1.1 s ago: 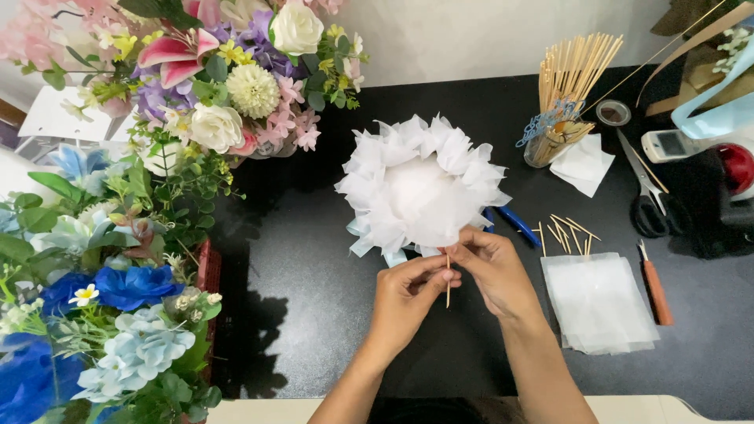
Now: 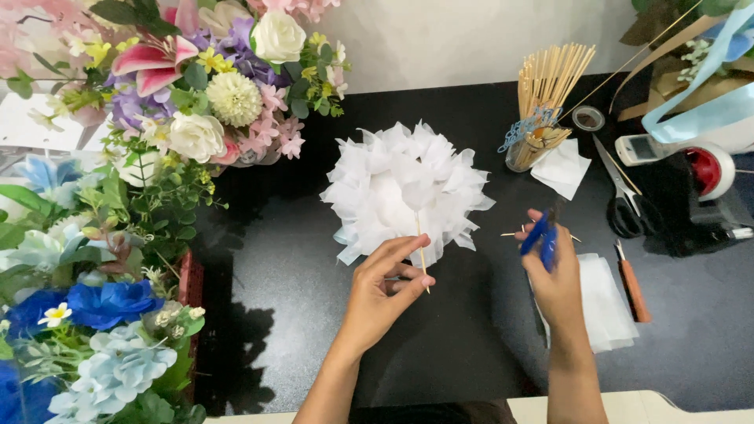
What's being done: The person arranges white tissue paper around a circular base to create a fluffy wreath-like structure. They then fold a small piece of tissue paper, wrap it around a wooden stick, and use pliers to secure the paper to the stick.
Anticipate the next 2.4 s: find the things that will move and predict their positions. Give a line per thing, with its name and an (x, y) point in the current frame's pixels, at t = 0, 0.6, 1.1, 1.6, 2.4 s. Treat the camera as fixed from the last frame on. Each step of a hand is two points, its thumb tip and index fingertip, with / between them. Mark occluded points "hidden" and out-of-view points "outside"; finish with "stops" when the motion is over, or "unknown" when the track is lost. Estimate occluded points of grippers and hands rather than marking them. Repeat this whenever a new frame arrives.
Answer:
wooden stick wrapped with white tissue paper: (419, 221) (428, 248) stops
blue-handled pliers: (543, 237) (458, 308) (456, 305) stops
left hand: (430, 279)/(428, 240) (431, 306)/(436, 267) stops
right hand: (528, 252)/(531, 214) (439, 318)/(440, 290) (439, 313)/(440, 290) (440, 310)/(450, 296) (442, 310)/(447, 297)

